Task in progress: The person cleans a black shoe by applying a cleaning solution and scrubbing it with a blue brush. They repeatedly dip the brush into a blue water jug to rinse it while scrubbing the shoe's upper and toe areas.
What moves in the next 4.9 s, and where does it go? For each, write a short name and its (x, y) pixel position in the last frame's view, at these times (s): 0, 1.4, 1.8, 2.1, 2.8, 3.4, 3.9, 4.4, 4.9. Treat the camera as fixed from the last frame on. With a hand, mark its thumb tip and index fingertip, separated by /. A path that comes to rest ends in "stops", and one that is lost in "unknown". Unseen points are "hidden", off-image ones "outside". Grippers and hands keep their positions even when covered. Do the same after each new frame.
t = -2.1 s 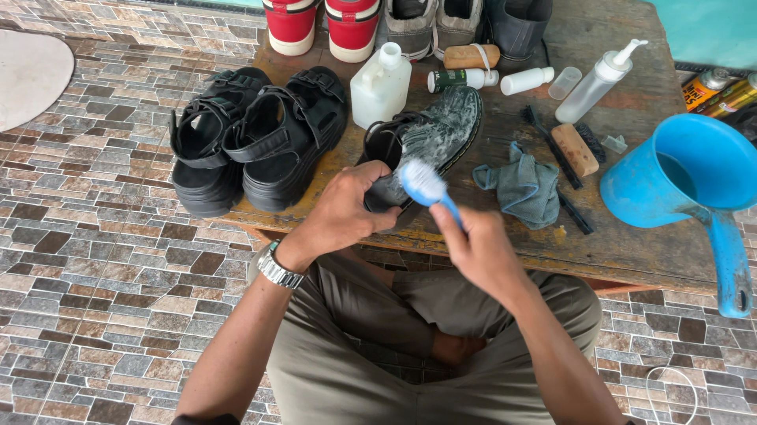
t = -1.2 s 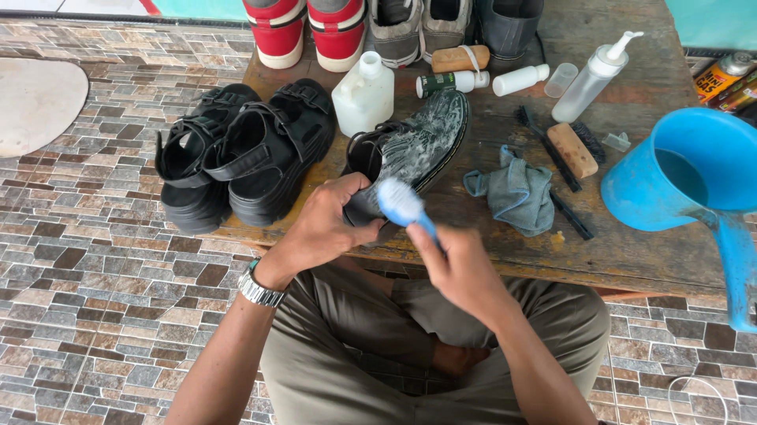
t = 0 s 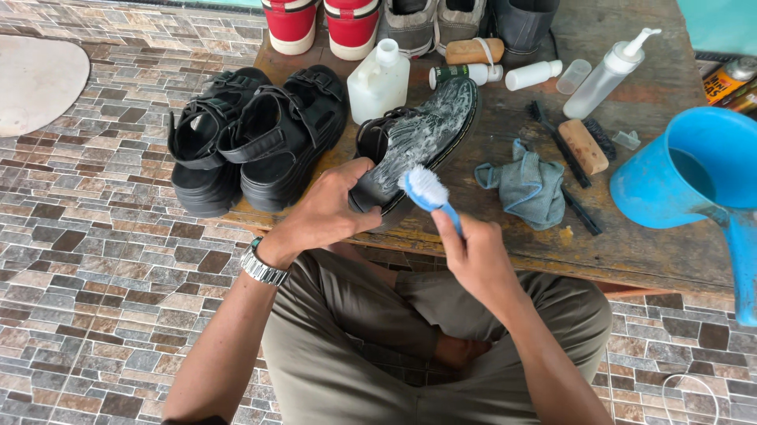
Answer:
blue scrub brush with white bristles: (444, 207) (415, 218) (405, 226) (428, 215) (423, 214) (414, 237) (419, 240) (422, 234) (429, 231)
left hand: (379, 210)/(377, 192) (348, 207)/(387, 192) (348, 205)/(388, 177) (347, 206)/(389, 190) (344, 204)/(391, 188) (344, 206)/(382, 193) (345, 205)/(384, 194) (345, 203)/(379, 195) (366, 199)/(368, 198)
right hand: (438, 216)/(458, 256) (406, 233)/(428, 264) (400, 235)/(419, 268) (421, 231)/(440, 260) (418, 227)/(436, 250) (408, 247)/(435, 274) (412, 257)/(434, 273) (412, 249)/(439, 264) (419, 242)/(441, 277)

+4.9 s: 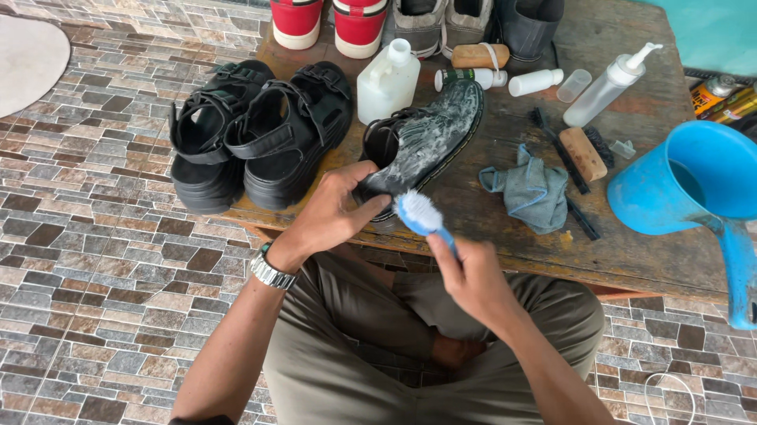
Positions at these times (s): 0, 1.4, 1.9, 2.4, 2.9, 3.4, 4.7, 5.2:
black lace-up shoe: (422, 141) (434, 168) (422, 163) (419, 161) (434, 174) (446, 177) (415, 181) (414, 180)
blue scrub brush with white bristles: (439, 231) (456, 213) (438, 217) (426, 225) (487, 203) (481, 218) (486, 216) (480, 204)
left hand: (381, 198)/(383, 197) (413, 170)/(393, 191) (403, 147)/(394, 172) (393, 148)/(399, 161) (417, 169)/(391, 190) (424, 190)/(399, 208) (399, 160)/(376, 142) (400, 165)/(382, 148)
right hand: (430, 242)/(450, 278) (452, 222)/(447, 262) (433, 227)/(433, 252) (415, 237)/(429, 258) (481, 214)/(479, 248) (479, 227)/(485, 267) (476, 227)/(483, 248) (479, 211)/(493, 244)

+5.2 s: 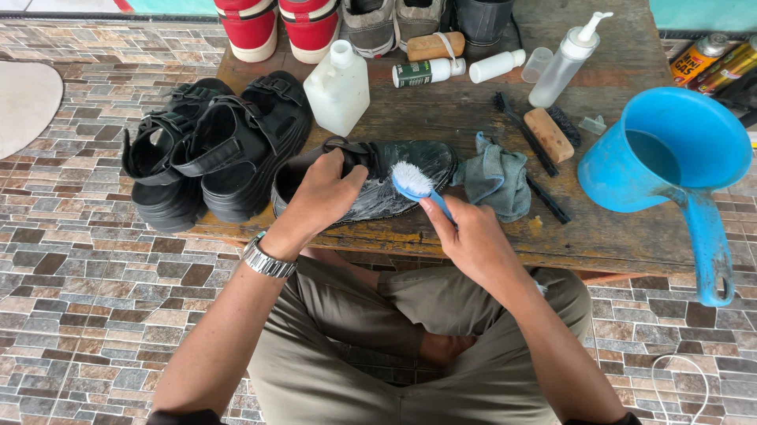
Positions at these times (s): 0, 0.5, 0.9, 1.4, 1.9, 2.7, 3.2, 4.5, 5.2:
black lace-up shoe: (371, 179) (386, 182) (383, 184) (389, 187) stops
blue scrub brush with white bristles: (432, 197) (498, 189) (501, 167) (466, 212) (473, 206) (475, 199) (468, 211) (505, 213) (612, 216)
grey-blue cleaning cloth: (496, 178) (496, 178) (525, 165) (517, 159) stops
left hand: (352, 166)/(338, 150) (372, 162)/(375, 160) (369, 159)/(373, 157) (396, 153)/(381, 176) (388, 155)/(388, 173) (388, 150)/(376, 173) (385, 155)/(384, 170) (378, 153)/(381, 151) (364, 162)/(385, 160)
right hand: (430, 204)/(449, 237) (493, 194)/(505, 236) (493, 171)/(491, 201) (463, 212)/(479, 248) (465, 207)/(487, 244) (473, 201)/(491, 242) (462, 214)/(487, 252) (502, 225)/(526, 260) (605, 242)/(614, 226)

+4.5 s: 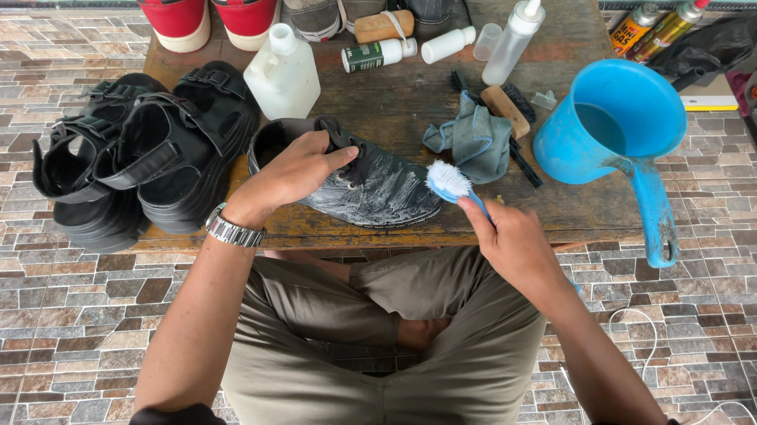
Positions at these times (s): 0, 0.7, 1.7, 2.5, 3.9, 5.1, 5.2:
blue scrub brush with white bristles: (468, 196) (569, 192) (647, 105) (656, 110) (464, 218) (472, 230) (479, 219)
left hand: (335, 144)/(338, 141) (319, 155)/(343, 150) (346, 150)/(336, 176) (367, 148)/(319, 155) (353, 144)/(353, 164) (357, 138)/(357, 159) (355, 138)/(355, 159)
right hand: (466, 208)/(492, 240) (564, 218)/(571, 201) (634, 108)/(650, 126) (650, 126)/(666, 124) (458, 226)/(478, 242) (467, 235)/(481, 274) (471, 225)/(483, 264)

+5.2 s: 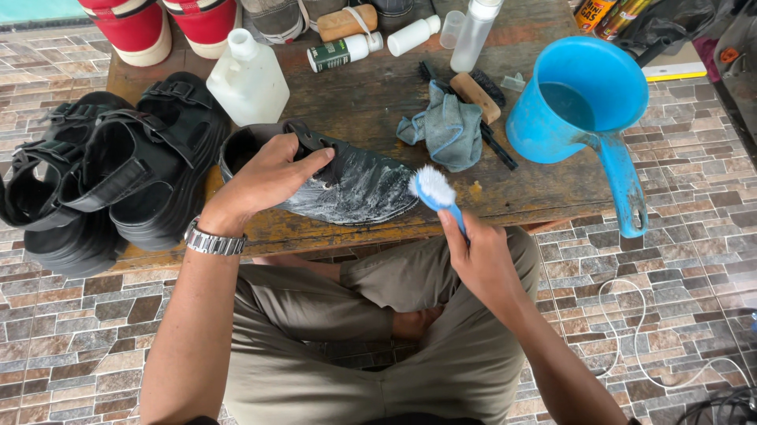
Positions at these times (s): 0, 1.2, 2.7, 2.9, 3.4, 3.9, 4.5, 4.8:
black lace-up shoe: (326, 179) (327, 177) (348, 166) (341, 164) stops
blue scrub brush with white bristles: (452, 208) (416, 208) (424, 197) (388, 193) (388, 188) (429, 197) (381, 208) (402, 193)
left hand: (322, 139)/(325, 160) (329, 139)/(323, 166) (390, 126)/(351, 138) (385, 130)/(347, 140) (385, 119)/(347, 135) (376, 121)/(338, 133) (373, 124)/(356, 141) (376, 117)/(356, 134)
right hand: (445, 214)/(460, 252) (410, 218)/(436, 240) (420, 204)/(449, 237) (379, 197)/(408, 225) (384, 193)/(418, 218) (423, 208)/(460, 229) (380, 214)/(421, 241) (398, 199)/(429, 231)

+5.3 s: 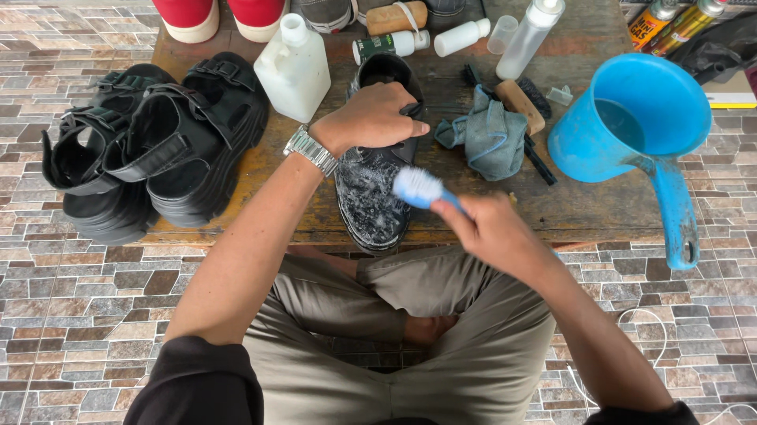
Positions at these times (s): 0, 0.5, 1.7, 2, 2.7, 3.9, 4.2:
black lace-up shoe: (377, 159) (377, 160) (379, 161) (381, 162) (379, 162) (379, 171) (380, 143)
blue scrub brush with white bristles: (444, 198) (433, 214) (429, 260) (438, 249) (429, 261) (466, 252) (490, 233)
left hand: (421, 118)/(400, 133) (421, 114)/(403, 130) (429, 122)/(414, 98) (430, 122)/(414, 105) (429, 122)/(412, 100) (407, 130)/(398, 129) (402, 82)/(386, 102)
right hand: (435, 203)/(470, 238) (430, 222)/(457, 256) (429, 269)/(451, 296) (435, 259)/(453, 290) (424, 271)/(433, 294) (458, 267)/(476, 287) (484, 243)/(495, 261)

